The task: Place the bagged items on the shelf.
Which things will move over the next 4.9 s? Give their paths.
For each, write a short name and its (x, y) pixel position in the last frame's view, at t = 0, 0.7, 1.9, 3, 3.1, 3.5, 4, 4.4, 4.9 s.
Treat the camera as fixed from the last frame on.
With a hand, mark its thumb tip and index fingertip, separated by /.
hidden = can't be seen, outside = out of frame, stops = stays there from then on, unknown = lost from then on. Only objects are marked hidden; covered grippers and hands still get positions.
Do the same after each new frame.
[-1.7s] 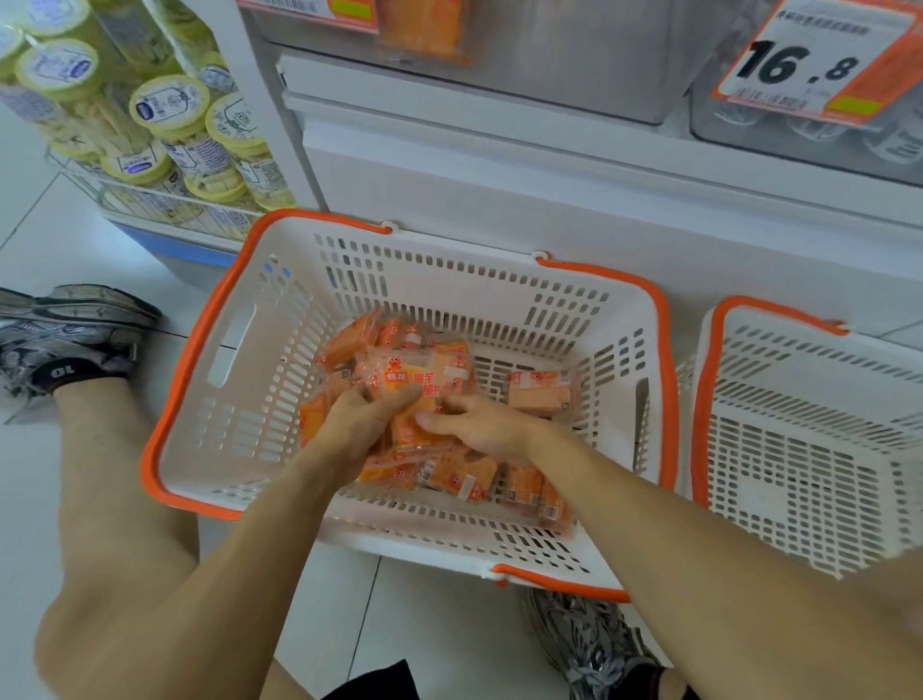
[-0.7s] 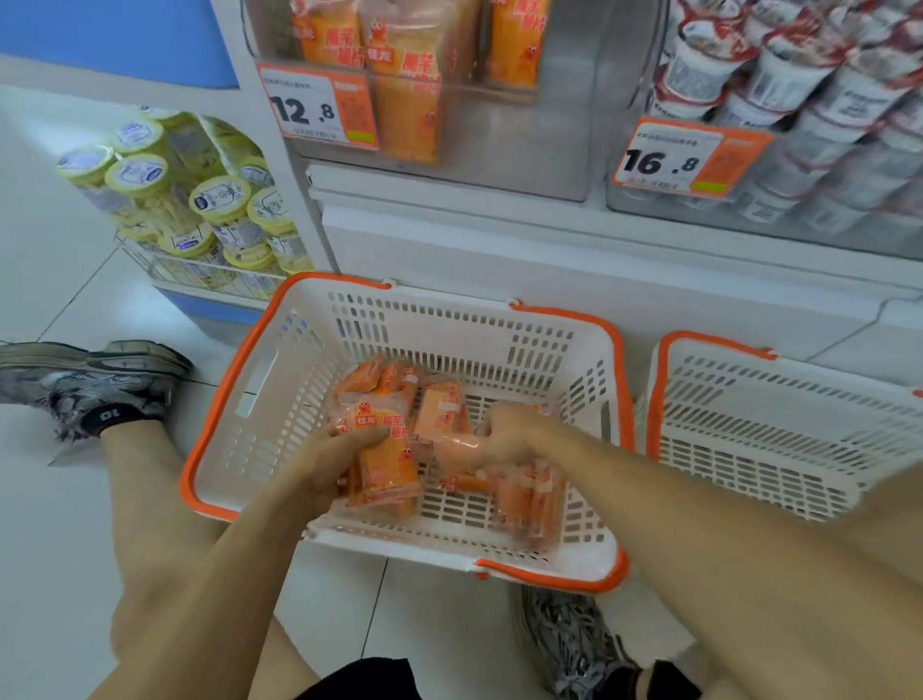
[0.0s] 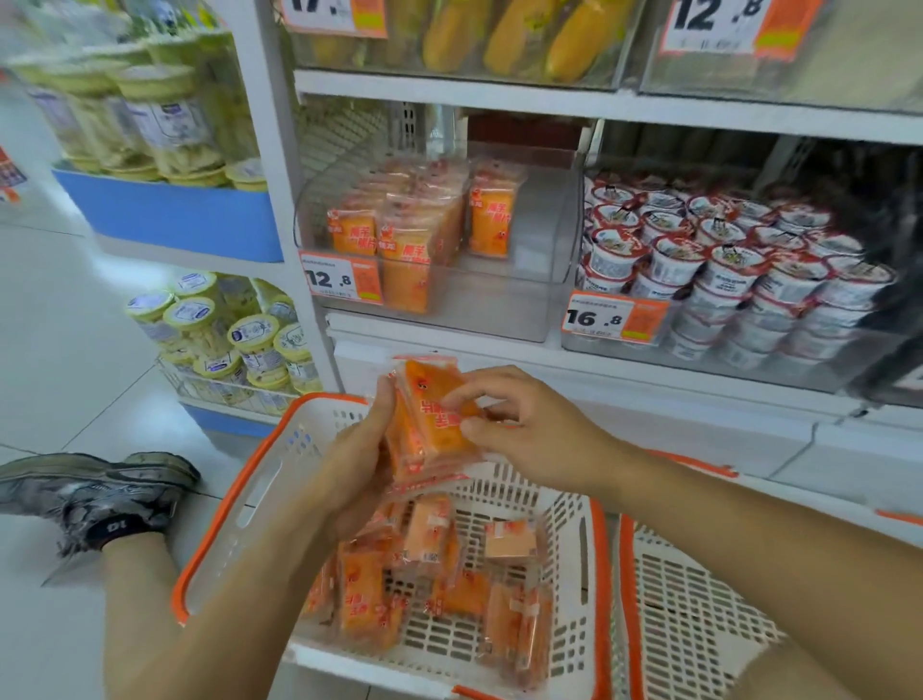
bunch of orange snack packets: (430, 421) (463, 422) (513, 464) (518, 185) (499, 211) (492, 239) (488, 240) (485, 250) (485, 250)
left hand: (394, 381)/(443, 407) (459, 402)/(468, 423) (529, 454)/(522, 425) (444, 286)/(422, 223) (442, 284)/(419, 228) (441, 280)/(420, 226) (444, 282)/(423, 224) (438, 269)/(415, 214) (416, 577)/(393, 538)
right hand: (453, 423)/(437, 413) (563, 392)/(532, 357) (530, 425)/(508, 372) (485, 218)/(512, 128) (475, 229)/(492, 151) (465, 247)/(495, 181) (465, 249)/(503, 181) (475, 343)/(467, 334) (497, 582)/(498, 559)

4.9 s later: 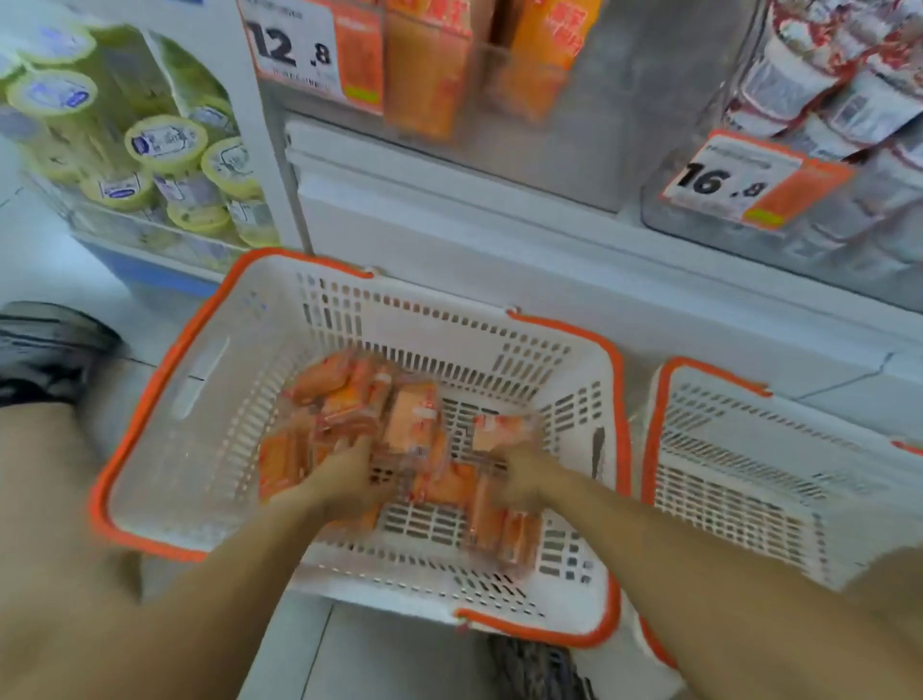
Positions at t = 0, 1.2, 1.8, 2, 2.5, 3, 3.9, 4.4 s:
bunch of orange snack packets: hidden (447, 486) (384, 486) (393, 469) (480, 401) (497, 370) (563, 368) (575, 345)
left hand: (403, 481)/(374, 434) (450, 474)/(453, 466) (388, 489)/(374, 493) (406, 473)/(397, 470) (500, 401)/(514, 383) (476, 382)/(499, 370) (540, 297)/(529, 320) (675, 375)/(540, 213)
right hand: (491, 489)/(491, 461) (445, 443)/(474, 454) (475, 544)/(484, 490) (465, 476)/(497, 452) (523, 432)/(507, 343) (638, 375)/(599, 308) (582, 290)/(557, 246) (614, 312)/(550, 214)

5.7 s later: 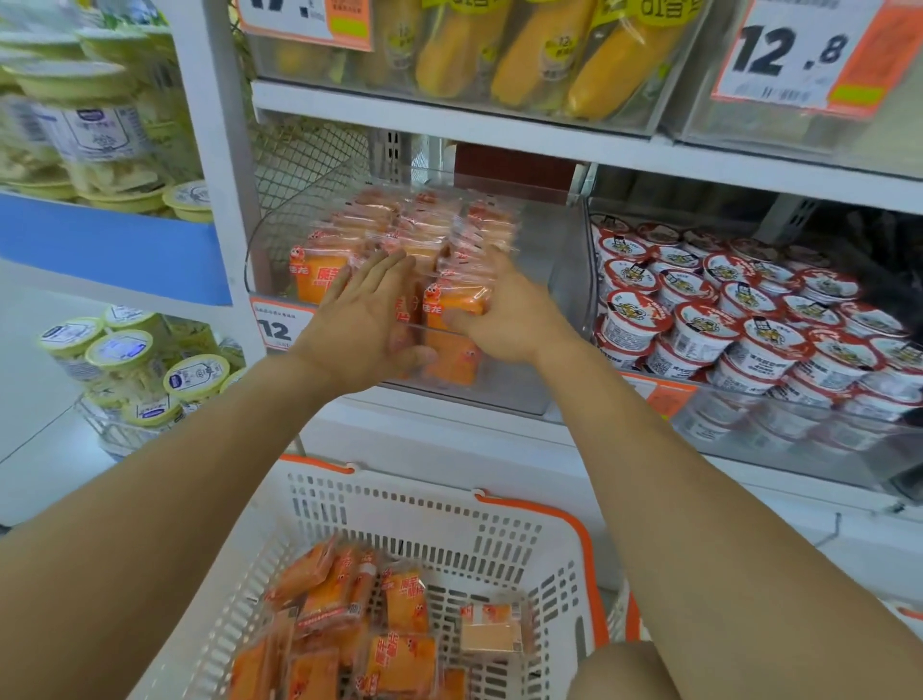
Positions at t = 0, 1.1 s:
left hand: (435, 351)/(408, 254) outside/(312, 639)
right hand: (445, 312)/(487, 243) outside/(415, 653)

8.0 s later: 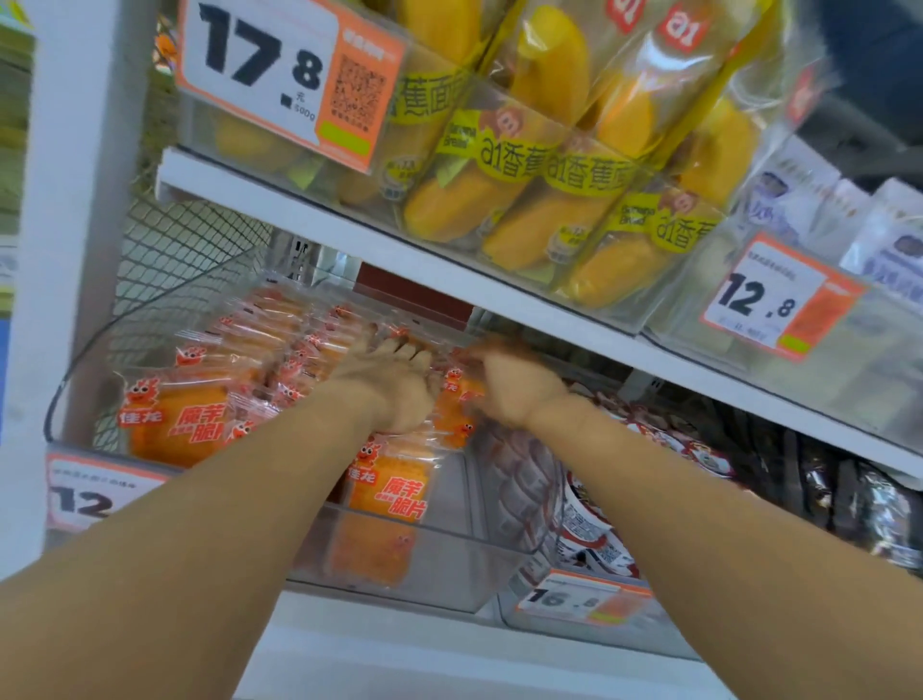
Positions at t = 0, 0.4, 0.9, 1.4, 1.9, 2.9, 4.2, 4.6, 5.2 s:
left hand: (438, 367)/(430, 344) (499, 358)/(481, 376) outside outside outside outside outside/(305, 617) outside outside
right hand: (459, 409)/(463, 367) (533, 520)/(508, 500) outside outside outside outside outside/(346, 635) outside outside

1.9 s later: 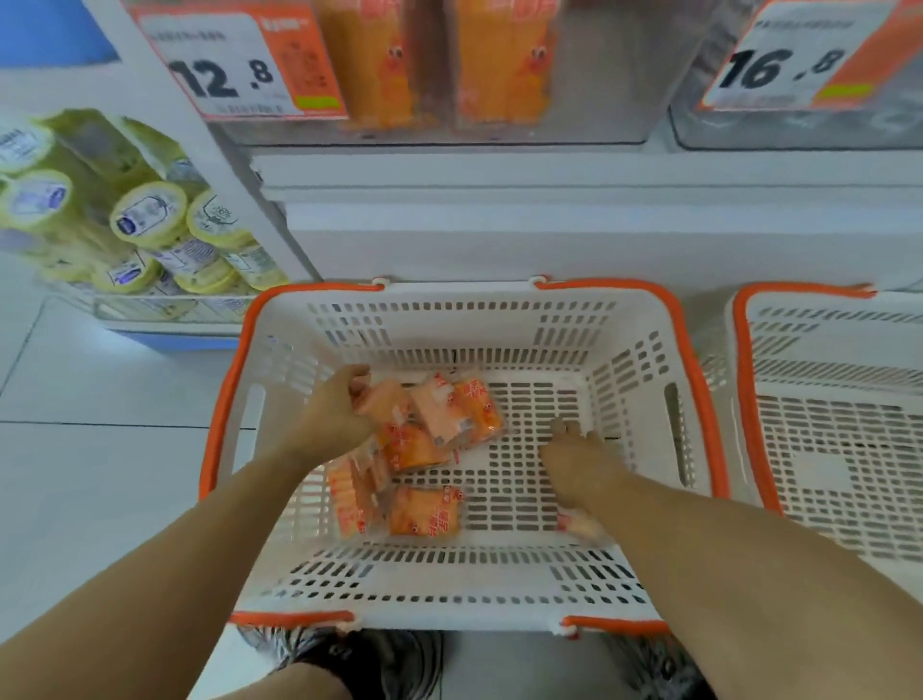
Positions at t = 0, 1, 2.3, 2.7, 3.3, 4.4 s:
bunch of orange snack packets: (580, 520) (471, 428) (493, 223) (508, 232) (540, 232) (498, 240)
left hand: (384, 418)/(365, 369) (385, 390)/(368, 391) (484, 195)/(421, 87) (452, 133)/(481, 182) (443, 254)/(464, 175) (437, 226)/(414, 168)
right hand: (573, 474)/(556, 453) (463, 409)/(461, 408) (538, 303)/(478, 125) (575, 319)/(547, 155) (658, 258)/(609, 194) (623, 255)/(541, 165)

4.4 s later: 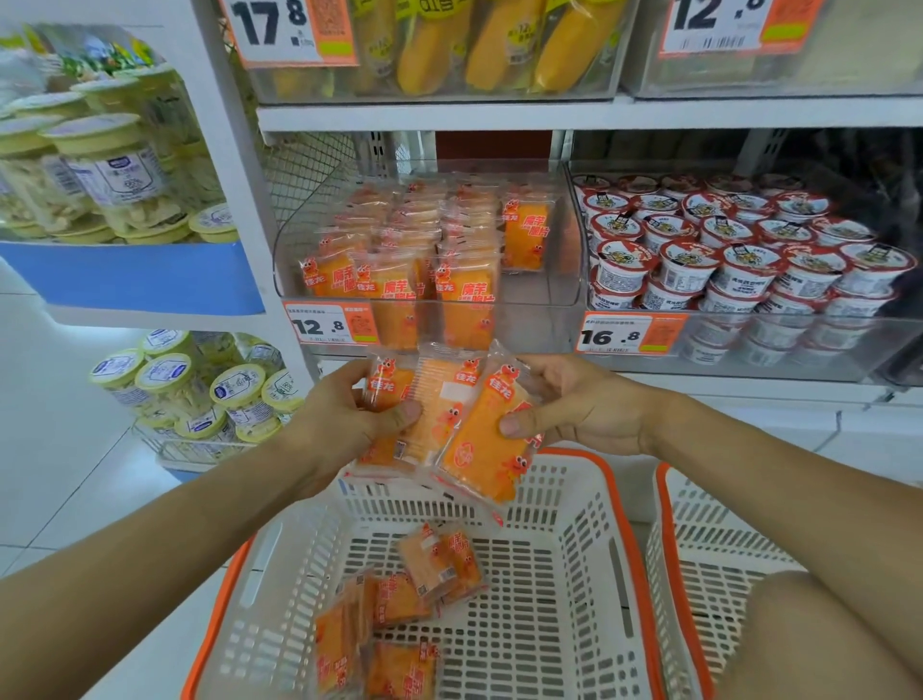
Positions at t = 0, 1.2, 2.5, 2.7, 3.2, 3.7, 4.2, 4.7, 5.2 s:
bunch of orange snack packets: (450, 419) (444, 419) (456, 433) (460, 448) (458, 465) (481, 390) (559, 208) (523, 225) (518, 258)
left hand: (418, 410)/(410, 378) (427, 399)/(420, 390) (443, 369)/(450, 394) (481, 466)/(462, 408) (465, 495)/(465, 419) (453, 359)/(469, 385) (456, 227)/(430, 185) (490, 248)/(476, 225) (487, 249)/(475, 225)
right hand: (508, 430)/(476, 381) (502, 413)/(470, 381) (486, 432)/(475, 396) (483, 444)/(482, 402) (481, 481)/(457, 362) (488, 417)/(496, 328) (569, 254)/(589, 172) (528, 262)/(522, 184) (521, 287)/(502, 204)

